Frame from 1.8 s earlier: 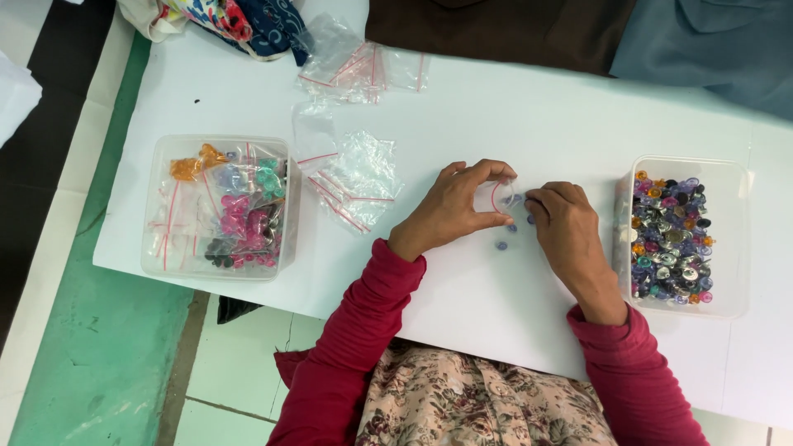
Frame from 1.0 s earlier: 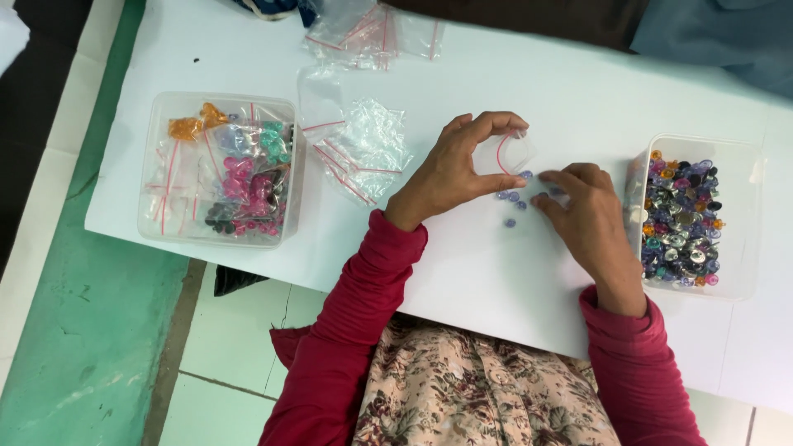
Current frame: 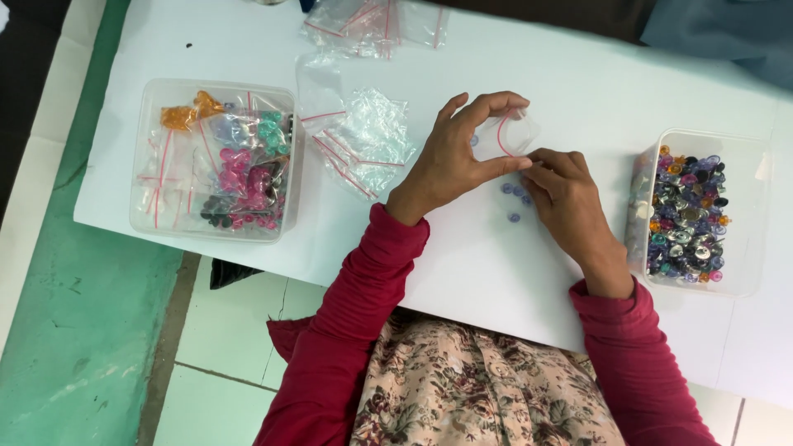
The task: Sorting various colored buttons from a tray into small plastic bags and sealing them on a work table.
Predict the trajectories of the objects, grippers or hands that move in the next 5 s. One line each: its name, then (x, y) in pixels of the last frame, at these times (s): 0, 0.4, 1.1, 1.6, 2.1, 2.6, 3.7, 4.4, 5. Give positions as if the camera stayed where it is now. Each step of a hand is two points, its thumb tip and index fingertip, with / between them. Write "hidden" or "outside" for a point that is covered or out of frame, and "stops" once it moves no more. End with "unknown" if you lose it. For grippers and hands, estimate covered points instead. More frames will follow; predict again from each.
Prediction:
small clear zip bag with red seal: (508, 134) (514, 171) (507, 148) (509, 153) (513, 160) (518, 171) (526, 176) (539, 141) (547, 150)
left hand: (532, 168)/(525, 102) (523, 201)/(531, 146) (524, 177)/(525, 114) (531, 184)/(532, 123) (529, 190)/(533, 131) (525, 200)/(535, 145) (528, 150)/(558, 143) (527, 171)/(529, 127) (531, 190)/(540, 129)
right hand: (529, 178)/(521, 167) (543, 167)/(542, 152) (511, 191)/(506, 181) (550, 170)/(553, 151) (524, 206)/(522, 199) (545, 195)/(541, 187) (532, 176)/(536, 169) (525, 160)/(537, 163) (536, 161)/(535, 159)

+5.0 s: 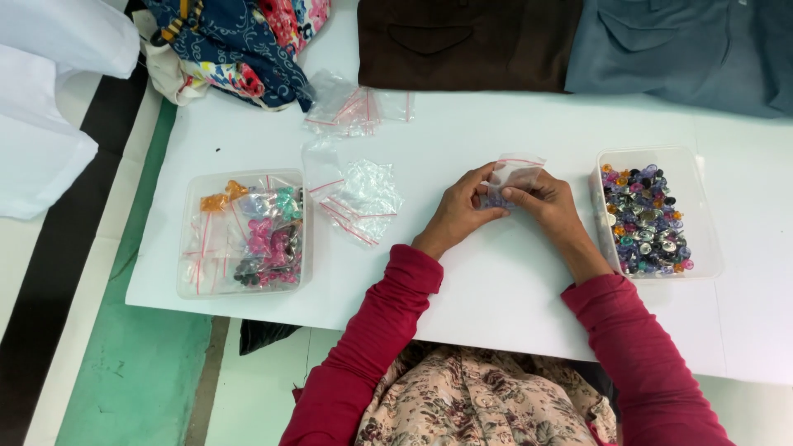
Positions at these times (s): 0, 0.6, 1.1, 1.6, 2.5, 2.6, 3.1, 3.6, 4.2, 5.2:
small clear zip bag with red seal: (511, 180) (505, 185) (493, 183) (484, 186) (498, 187) (491, 202) (505, 185) (505, 197) (495, 185) (498, 196)
left hand: (506, 215)/(500, 164) (497, 192)/(496, 184) (484, 189)/(480, 188) (479, 189)/(479, 183) (487, 195)/(487, 197) (483, 191)/(486, 191) (498, 208)/(489, 203) (503, 218)/(493, 218) (487, 194)/(485, 196) (493, 197)/(487, 196)
right hand: (503, 190)/(503, 189) (503, 183)/(502, 184) (501, 183)/(499, 190) (484, 192)/(490, 197) (494, 198)/(496, 196) (502, 196)/(501, 198) (507, 191)/(506, 201) (505, 194)/(504, 192) (489, 205)/(490, 203) (504, 199)/(503, 196)

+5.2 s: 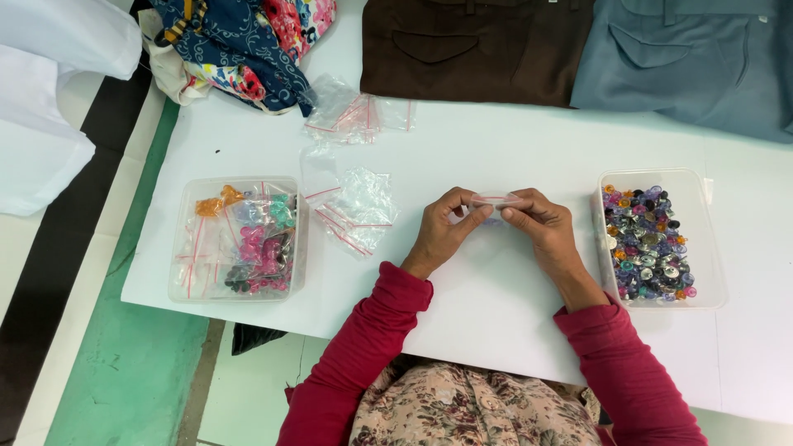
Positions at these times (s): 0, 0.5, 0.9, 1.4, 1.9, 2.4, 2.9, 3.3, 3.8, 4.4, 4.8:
small clear zip bag with red seal: (493, 209) (492, 215) (499, 220) (502, 219) (487, 211) (433, 224) (216, 238) (211, 235) (204, 232) stops
left hand: (490, 210)/(484, 207) (494, 217)/(492, 213) (495, 219)/(492, 220) (489, 212)/(489, 216) (473, 197)/(473, 198) (400, 226)/(389, 232) (182, 285)/(117, 270) (229, 262)/(212, 247) (409, 239)/(393, 192) (602, 280)/(600, 280) (599, 233)/(603, 232)
right hand: (503, 211)/(501, 207) (500, 213)/(501, 205) (517, 212)/(508, 213) (474, 234)/(477, 230) (469, 235)/(472, 231) (450, 224)/(454, 204) (214, 240)/(193, 225) (217, 245)/(210, 221) (404, 201)/(392, 181) (649, 289)/(625, 281) (674, 236)/(662, 224)

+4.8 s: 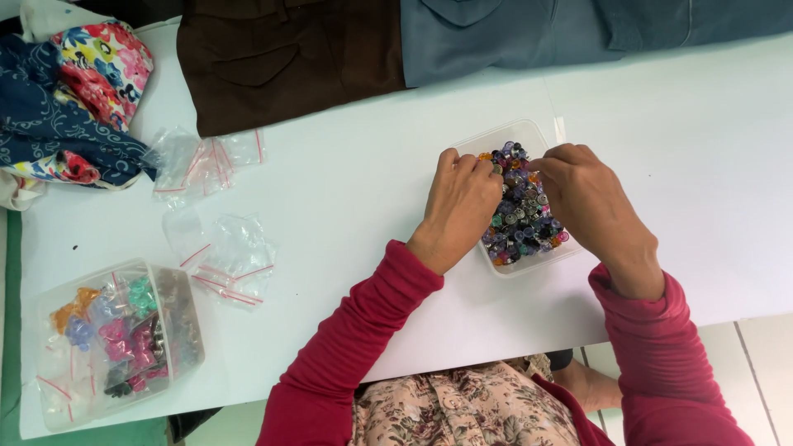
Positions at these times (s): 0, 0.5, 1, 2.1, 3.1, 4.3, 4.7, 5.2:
round metal button: hidden hidden hidden (375, 261) (355, 242) stops
left hand: (484, 195)/(486, 194) (483, 189)/(487, 185) (485, 186)/(489, 185) (374, 253)/(377, 245) (486, 204)/(484, 206) (480, 175)/(481, 175) (483, 169)/(482, 173) (479, 168)/(478, 174)
right hand: (544, 178)/(532, 170) (513, 198)/(510, 182) (518, 193)/(512, 181) (391, 256)/(380, 245) (513, 199)/(509, 196) (506, 176)/(506, 172) (502, 172)/(500, 170) (504, 177)/(503, 181)

